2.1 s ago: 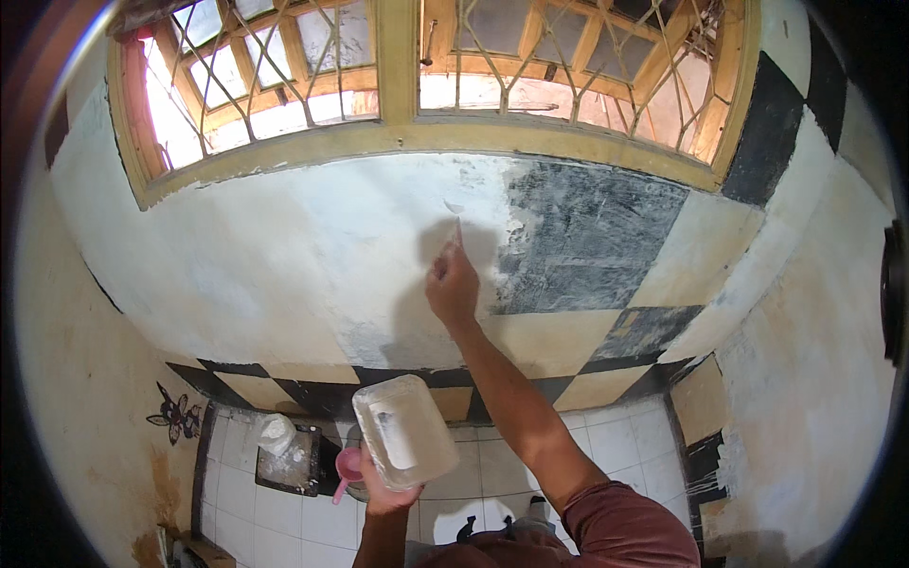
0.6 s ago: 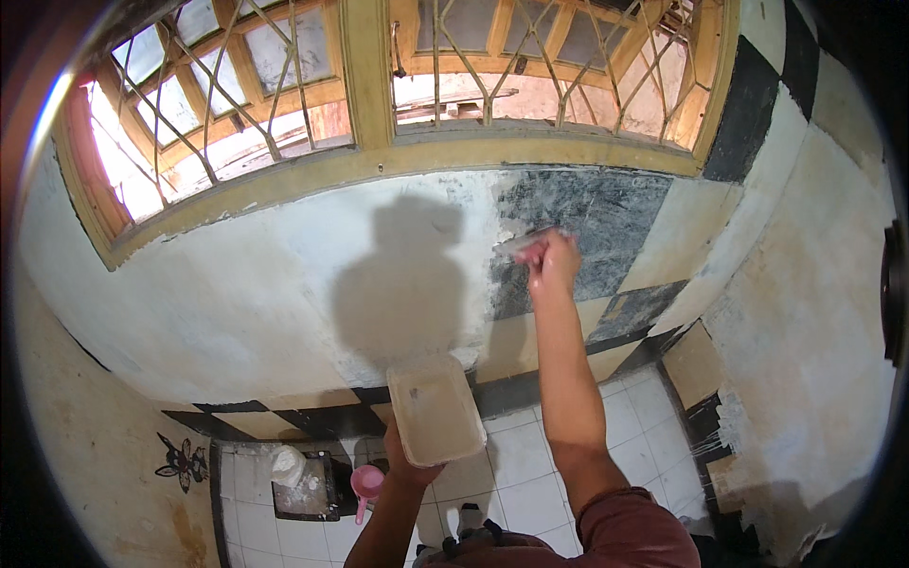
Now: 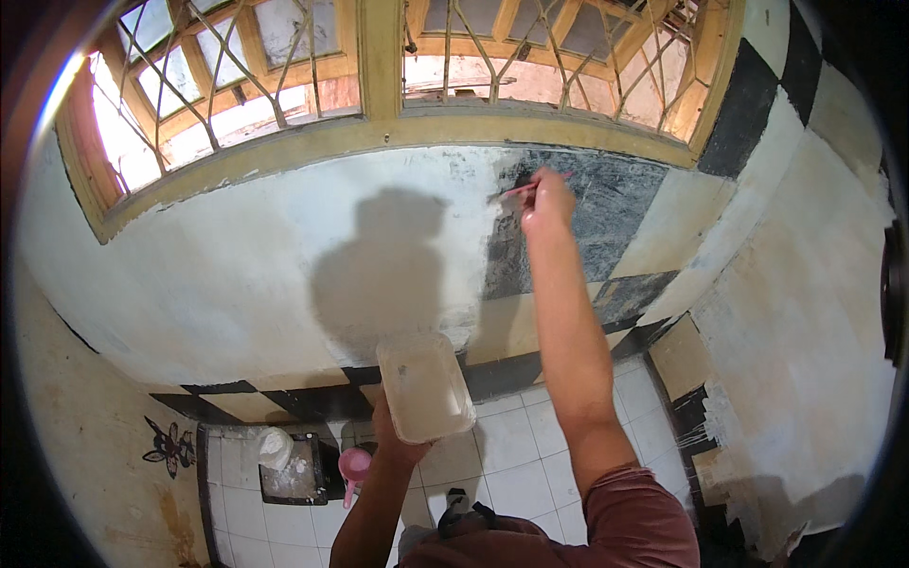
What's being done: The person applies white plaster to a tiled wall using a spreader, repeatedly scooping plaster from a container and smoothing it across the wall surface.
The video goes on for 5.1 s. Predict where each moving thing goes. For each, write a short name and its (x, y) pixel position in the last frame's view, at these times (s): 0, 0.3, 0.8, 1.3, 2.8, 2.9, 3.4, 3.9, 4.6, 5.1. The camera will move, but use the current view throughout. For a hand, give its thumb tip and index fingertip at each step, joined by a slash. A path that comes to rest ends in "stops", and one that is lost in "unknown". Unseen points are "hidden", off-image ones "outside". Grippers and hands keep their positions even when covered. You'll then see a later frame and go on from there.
translucent plastic plaster container: (425, 388) (437, 386) (435, 396) (442, 391) (443, 359) (436, 357) (406, 380) (395, 389) (398, 402) (378, 420)
red plastic plaster spreader: (531, 187) (505, 309) (462, 399) (446, 387) (497, 347) (505, 334) (498, 349) (498, 315) (506, 293) (513, 333)
left hand: (392, 383)/(419, 365) (407, 381)/(433, 363) (410, 380)/(440, 370) (414, 377)/(444, 367) (408, 355)/(436, 340) (400, 355)/(427, 338) (370, 381)/(394, 362) (362, 392)/(385, 373) (376, 409)/(389, 392) (347, 427)/(365, 411)
right hand: (536, 183)/(538, 188) (527, 303)/(525, 301) (480, 379)/(486, 382) (465, 372)/(477, 372) (518, 345)/(513, 341) (521, 340)/(517, 336) (500, 355)/(500, 352) (498, 319)/(499, 314) (509, 296)/(509, 294) (500, 344)/(508, 340)

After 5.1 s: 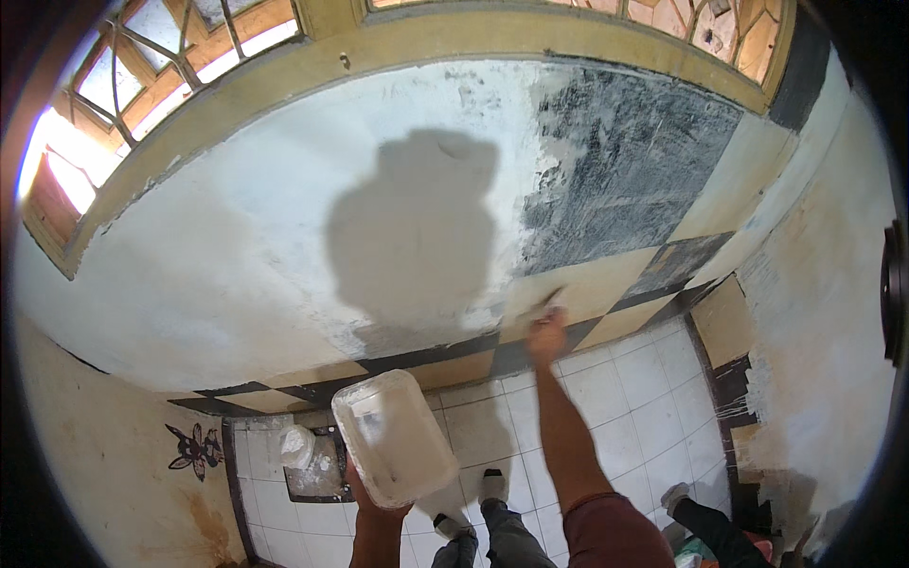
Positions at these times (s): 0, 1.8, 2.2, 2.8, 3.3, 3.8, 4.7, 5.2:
translucent plastic plaster container: (395, 439) (386, 443) (374, 449) (402, 430) (434, 422) (460, 433) (446, 423) (467, 418)
red plastic plaster spreader: (551, 307) (541, 287) (509, 316) (512, 321) (469, 431) (488, 434) (467, 411) (472, 393)
left hand: (358, 453)/(379, 427) (381, 474)/(371, 441) (336, 471)/(359, 440) (356, 444)/(387, 420) (393, 414)/(418, 389) (415, 426)/(452, 402) (407, 412)/(451, 383) (430, 409)/(467, 378)
right hand: (537, 320)/(545, 315) (522, 302)/(529, 297) (490, 341)/(499, 338) (523, 342)/(518, 327) (495, 419)/(497, 401) (508, 425)/(517, 410) (485, 397)/(496, 392) (494, 381)/(489, 377)

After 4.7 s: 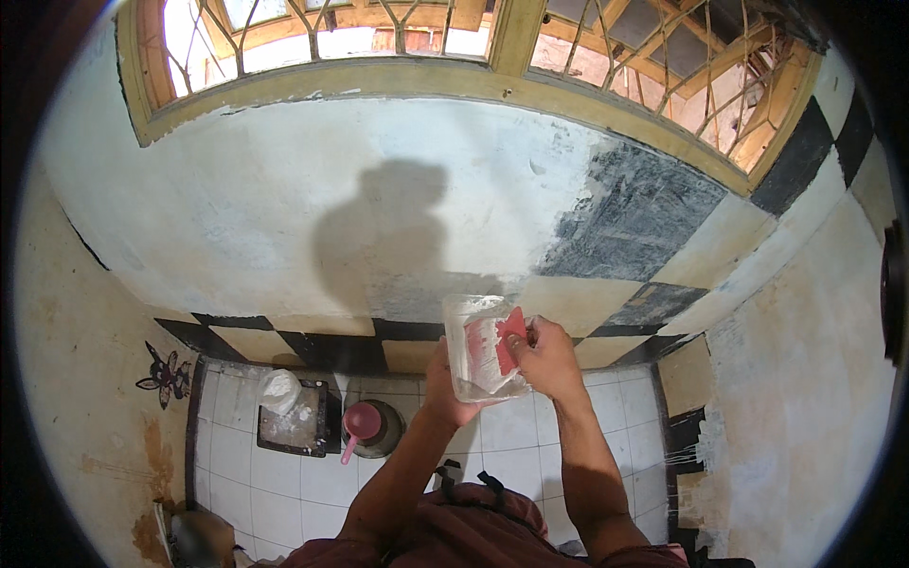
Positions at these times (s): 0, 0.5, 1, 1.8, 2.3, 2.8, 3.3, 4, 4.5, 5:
translucent plastic plaster container: (483, 348) (498, 347) (507, 334) (508, 306) (488, 332) (469, 336) (446, 335) (434, 335) (420, 348) (433, 346)
red plastic plaster spreader: (496, 346) (504, 331) (547, 331) (594, 258) (573, 223) (553, 250) (575, 274) (517, 177) (560, 266) (642, 174)
left hand: (457, 332)/(492, 320) (477, 331)/(502, 320) (471, 316)/(507, 305) (475, 293)/(506, 281) (454, 320)/(484, 307) (431, 333)/(458, 317) (428, 337)/(433, 319) (412, 339)/(423, 314) (392, 356)/(412, 334) (438, 356)/(425, 329)
right hand: (514, 335)/(519, 337) (524, 323)/(518, 322) (570, 328)/(566, 329) (595, 271)/(595, 271) (565, 239)/(569, 232) (546, 272)/(547, 263) (569, 297)/(576, 285) (500, 188)/(512, 181) (569, 256)/(570, 257) (633, 184)/(644, 175)

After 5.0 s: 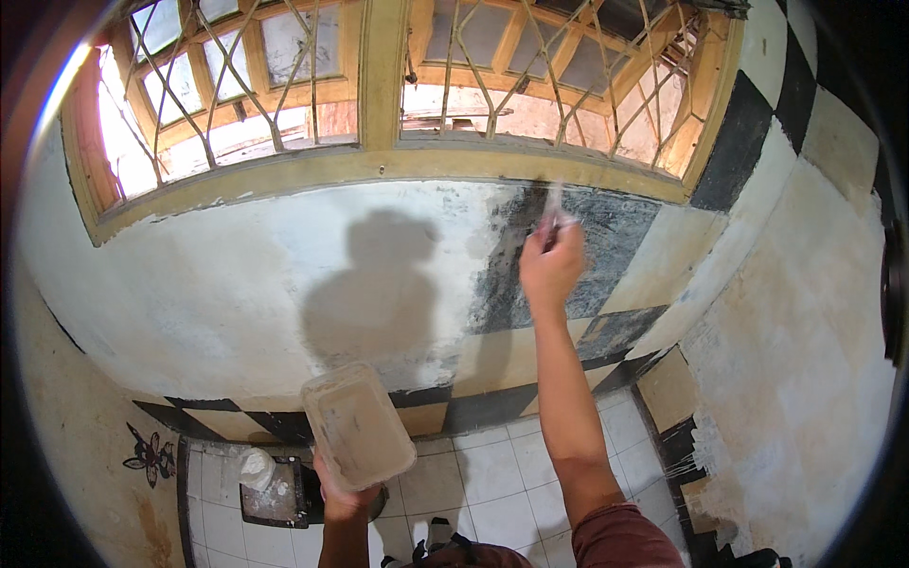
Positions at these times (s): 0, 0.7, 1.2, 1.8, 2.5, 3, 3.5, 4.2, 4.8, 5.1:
translucent plastic plaster container: (358, 427) (366, 426) (358, 437) (364, 435) (365, 439) (361, 438) (361, 442) (366, 435) (354, 449) (351, 444)
red plastic plaster spreader: (551, 216) (510, 204) (491, 333) (504, 355) (492, 319) (471, 314) (482, 352) (491, 316) (507, 244) (395, 300)
left hand: (360, 437)/(352, 411) (331, 427)/(355, 410) (339, 449)/(347, 422) (327, 438)/(351, 416) (331, 441)/(353, 418) (325, 441)/(348, 417) (324, 449)/(346, 425) (325, 440)/(351, 417) (316, 450)/(338, 427) (319, 451)/(337, 422)
right hand: (544, 229)/(554, 217) (524, 230)/(518, 208) (484, 350)/(490, 336) (498, 352)/(503, 351) (475, 322)/(482, 318) (447, 323)/(454, 315) (487, 346)/(490, 351) (489, 334)/(482, 321) (490, 244)/(497, 244) (380, 305)/(385, 306)

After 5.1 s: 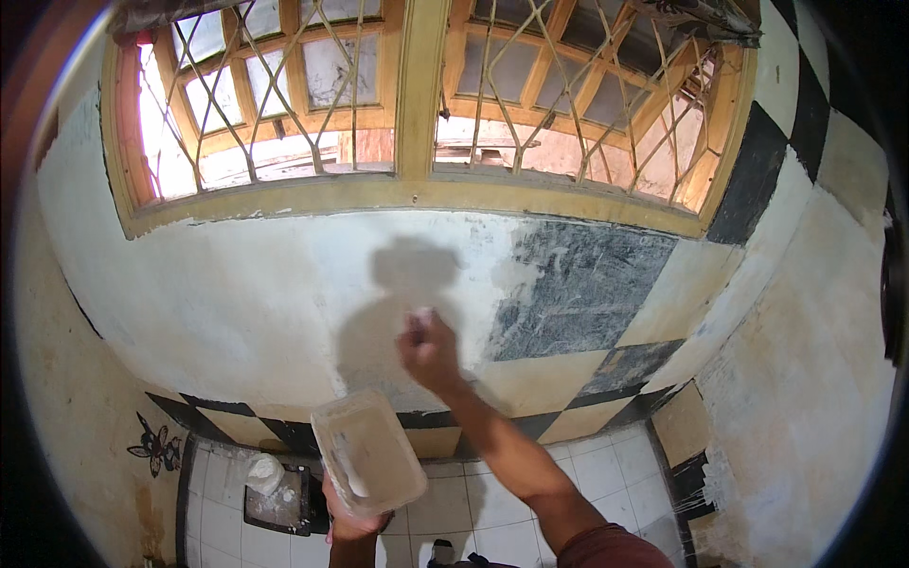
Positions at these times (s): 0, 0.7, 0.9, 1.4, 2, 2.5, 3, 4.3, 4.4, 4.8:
translucent plastic plaster container: (368, 453) (360, 452) (366, 447) (367, 446) (374, 444) (371, 442) (384, 442) (369, 445) (370, 446) (376, 447)
red plastic plaster spreader: (422, 321) (401, 269) (506, 313) (510, 354) (529, 272) (513, 309) (511, 325) (515, 316) (534, 278) (538, 271)
left hand: (336, 456)/(356, 431) (330, 453)/(346, 434) (327, 453)/(350, 430) (333, 447)/(352, 429) (352, 460)/(369, 429) (345, 455)/(360, 429) (348, 446)/(370, 431) (377, 462)/(360, 429) (367, 460)/(362, 428) (390, 473)/(374, 442)
right hand: (407, 324)/(411, 326) (400, 291)/(405, 290) (509, 315)/(514, 311) (520, 346)/(520, 349) (522, 301)/(522, 293) (514, 335)/(510, 327) (513, 344)/(509, 341) (530, 305)/(530, 309) (539, 266)/(546, 266) (531, 299)/(533, 292)

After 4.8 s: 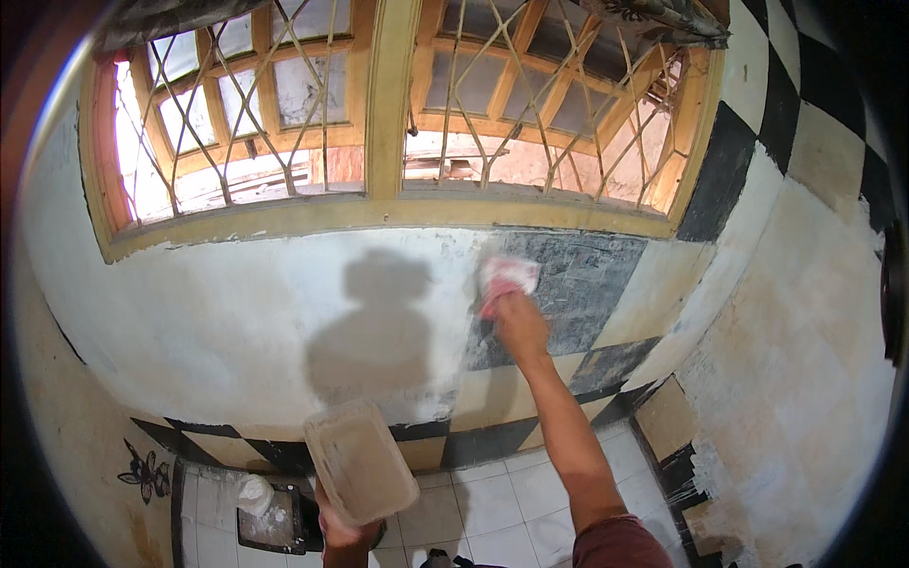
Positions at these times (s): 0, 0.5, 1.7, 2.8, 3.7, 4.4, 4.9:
translucent plastic plaster container: (361, 463) (364, 463) (355, 467) (359, 472) (327, 478) (298, 496) (289, 510)
red plastic plaster spreader: (507, 281) (506, 293) (458, 344) (481, 357) (468, 461) (442, 476) (432, 492)
left hand: (377, 487)/(359, 457) (352, 474)/(358, 453) (317, 468)/(340, 448) (320, 475)/(341, 453) (296, 480)/(317, 462) (259, 498)/(288, 480) (250, 504)/(280, 490)
right hand: (502, 309)/(503, 302) (505, 319)/(503, 312) (458, 364)/(453, 353) (477, 373)/(474, 366) (478, 464)/(481, 462) (449, 486)/(452, 481) (441, 502)/(441, 502)

